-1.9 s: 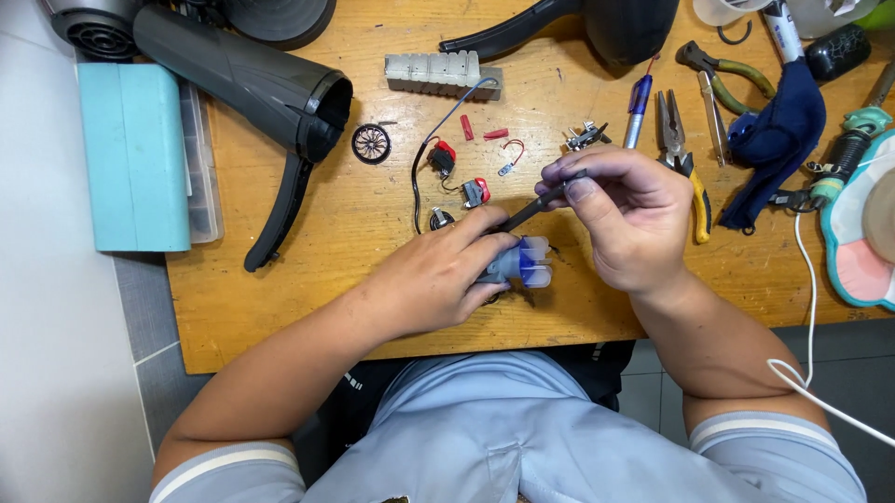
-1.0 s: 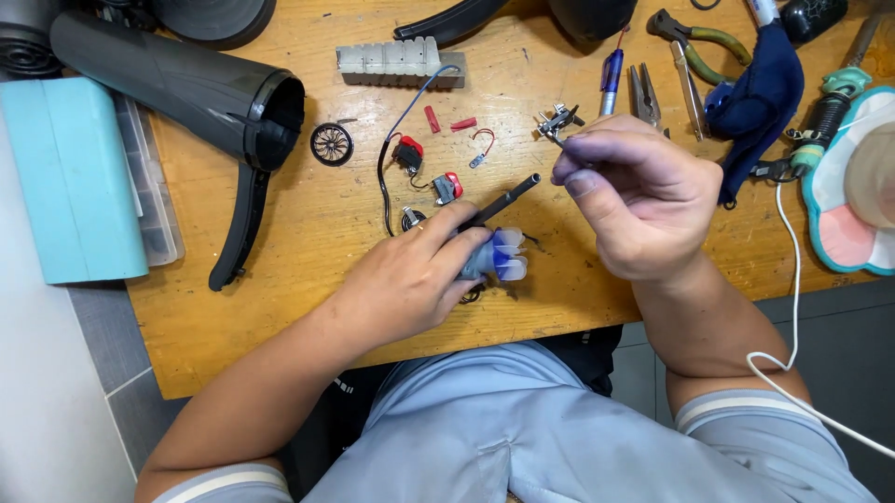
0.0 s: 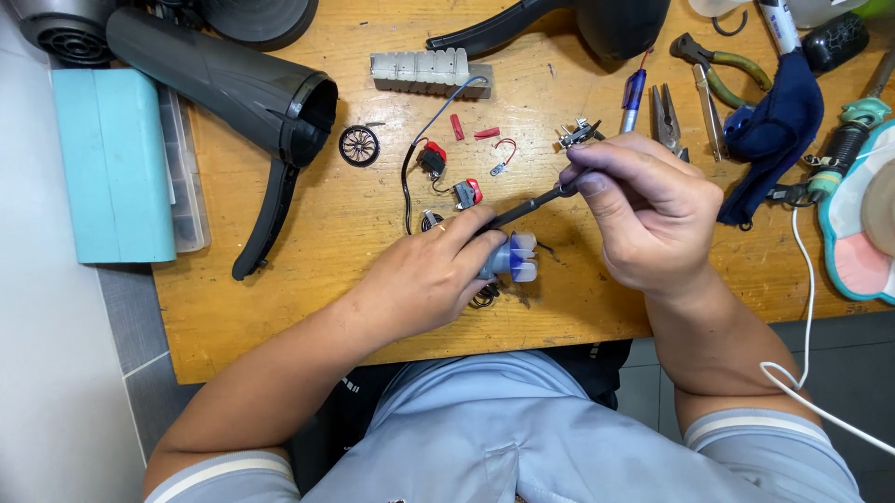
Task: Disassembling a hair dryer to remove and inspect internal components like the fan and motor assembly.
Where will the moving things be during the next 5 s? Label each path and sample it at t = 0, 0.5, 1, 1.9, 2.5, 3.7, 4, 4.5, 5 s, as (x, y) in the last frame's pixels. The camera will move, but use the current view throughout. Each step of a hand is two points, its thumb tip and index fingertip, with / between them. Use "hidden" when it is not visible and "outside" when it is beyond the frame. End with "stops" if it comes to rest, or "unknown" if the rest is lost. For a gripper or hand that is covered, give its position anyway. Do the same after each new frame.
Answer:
small dark screwdriver bit: (551, 196) (549, 193) (551, 195) (553, 195) (551, 200) (552, 199) (558, 197) (613, 167) (584, 187)
right hand: (581, 169)/(573, 153) (584, 175)/(569, 161) (582, 172)/(569, 166) (589, 175)/(570, 172) (581, 187)/(568, 187) (579, 190)/(572, 179) (585, 179)/(578, 176) (621, 164)/(626, 147) (598, 180)/(581, 169)

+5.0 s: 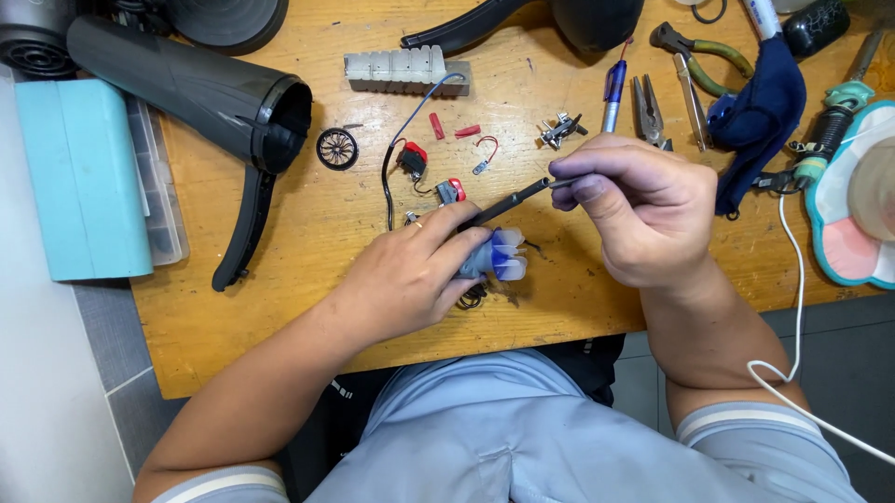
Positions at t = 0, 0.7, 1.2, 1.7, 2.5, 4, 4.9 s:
black precision screwdriver: (495, 210) (500, 213) (548, 190) (507, 201) (481, 200) (463, 197) (480, 207)
gray motor assembly with blue translucent fan: (491, 256) (494, 260) (418, 190) (428, 196) (425, 198) (418, 198) (434, 208)
small dark screwdriver bit: (562, 183) (563, 183) (521, 154) (460, 187) hidden hidden hidden
left hand: (469, 283)/(482, 230) (474, 285)/(485, 235) (425, 219)/(436, 176) (437, 225)/(447, 187) (434, 215)/(448, 195) (426, 202)/(438, 200) (462, 230)/(458, 227)
right hand: (575, 176)/(559, 165) (530, 199)/(515, 184) (539, 196)/(536, 164) (511, 208)/(501, 182) (502, 210)/(490, 186) (496, 225)/(476, 196) (515, 217)/(496, 208)

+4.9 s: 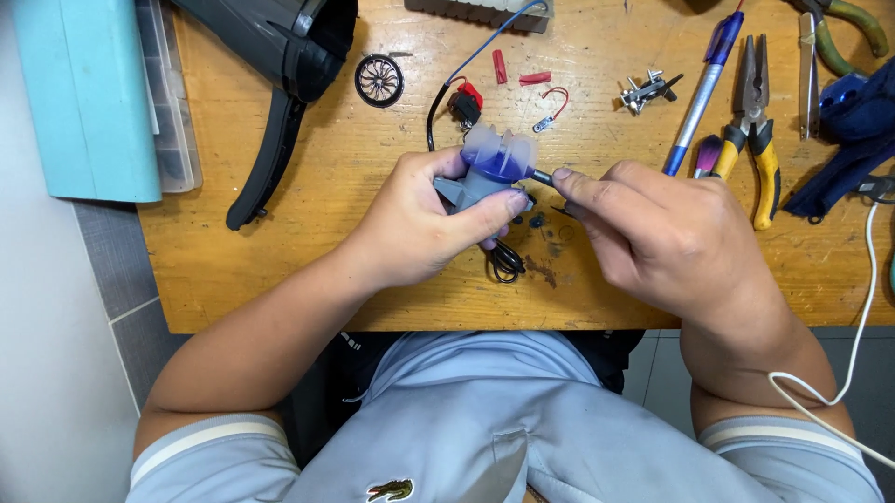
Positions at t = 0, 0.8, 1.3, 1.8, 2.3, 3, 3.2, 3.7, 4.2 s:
black precision screwdriver: (545, 177) (540, 175) (537, 163) (548, 172) (548, 172) (545, 177) (541, 174) (526, 171) (531, 178)
left hand: (521, 202)/(515, 197) (517, 194)/(509, 206) (518, 181)/(513, 186) (521, 193)/(515, 181) (520, 192)/(498, 198) (517, 200)/(517, 190) (513, 193)/(510, 189) (510, 177)/(499, 183) (521, 199)/(513, 180)
right hand: (584, 195)/(565, 181) (568, 186)/(560, 178) (559, 178)/(553, 166) (568, 192)/(563, 175) (573, 194)/(562, 174) (576, 191)/(562, 177) (567, 192)/(558, 169) (575, 206)/(539, 176) (565, 195)/(543, 178)

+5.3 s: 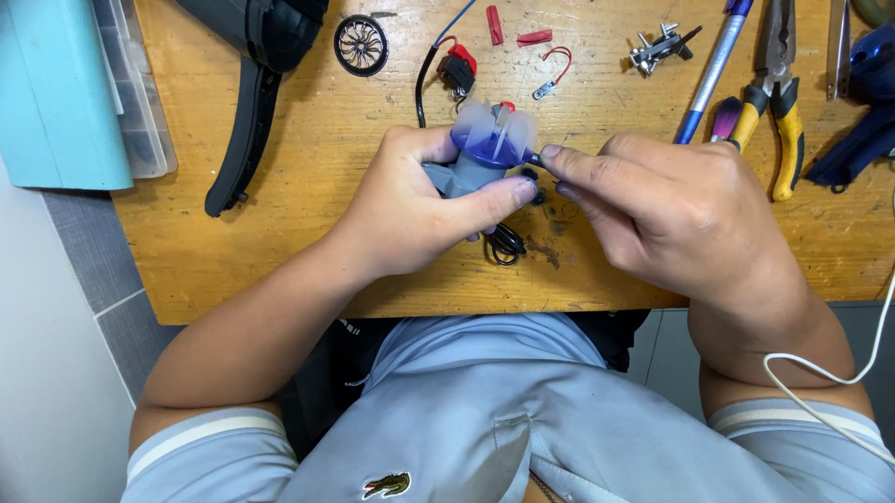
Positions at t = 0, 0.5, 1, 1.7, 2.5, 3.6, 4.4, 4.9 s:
black precision screwdriver: (537, 161) (532, 157) (540, 156) (534, 154) (532, 150) stops
gray motor assembly with blue translucent fan: (485, 156) (482, 152) (480, 149) (478, 147) (476, 140) stops
left hand: (526, 191)/(518, 182) (525, 184)/(525, 160) (522, 181)/(517, 173) (522, 180)/(520, 168) (520, 169)/(508, 163) (515, 159)/(505, 152) (512, 149)/(509, 153) (514, 152)/(512, 155)
right hand: (573, 173)/(549, 155) (573, 168)/(546, 153) (560, 171)/(556, 157) (552, 170)/(550, 156) stops

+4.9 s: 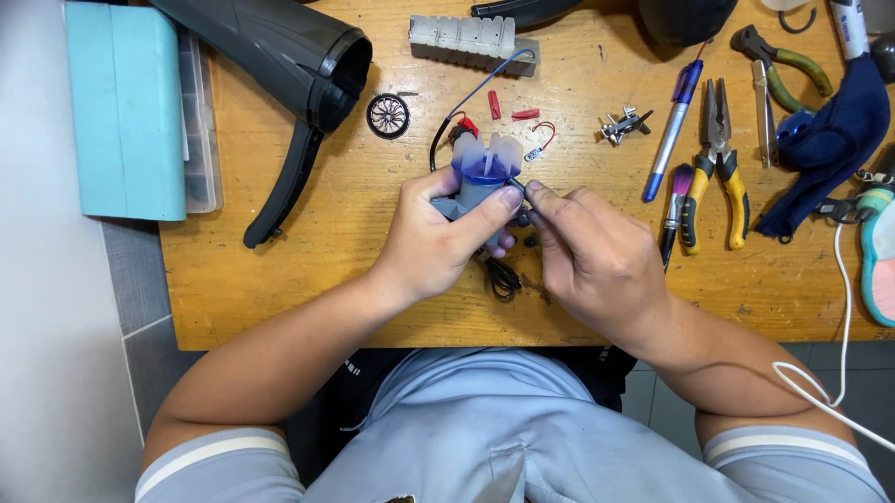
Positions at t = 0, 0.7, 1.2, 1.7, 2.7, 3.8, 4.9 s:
black precision screwdriver: (524, 193) (594, 195) (630, 159) (638, 158) (647, 162) (551, 204) (539, 210)
gray motor assembly with blue translucent fan: (482, 184) (483, 173) (524, 209) (529, 204) (561, 172) (463, 169) (472, 172)
small dark screwdriver bit: hidden (562, 142) (653, 84) (667, 86) (678, 91) (500, 171) (498, 171)
left hand: (513, 197)/(511, 201) (513, 204)/(502, 193) (532, 261)/(509, 190) outside (570, 327)/(589, 278) (452, 160)/(479, 146) (460, 162)/(486, 154)
right hand: (540, 209)/(529, 202) (560, 192)/(560, 189) (552, 194)/(610, 186) (565, 191)/(615, 185) (572, 195)/(617, 193) (554, 210)/(531, 182) (536, 209)/(520, 186)

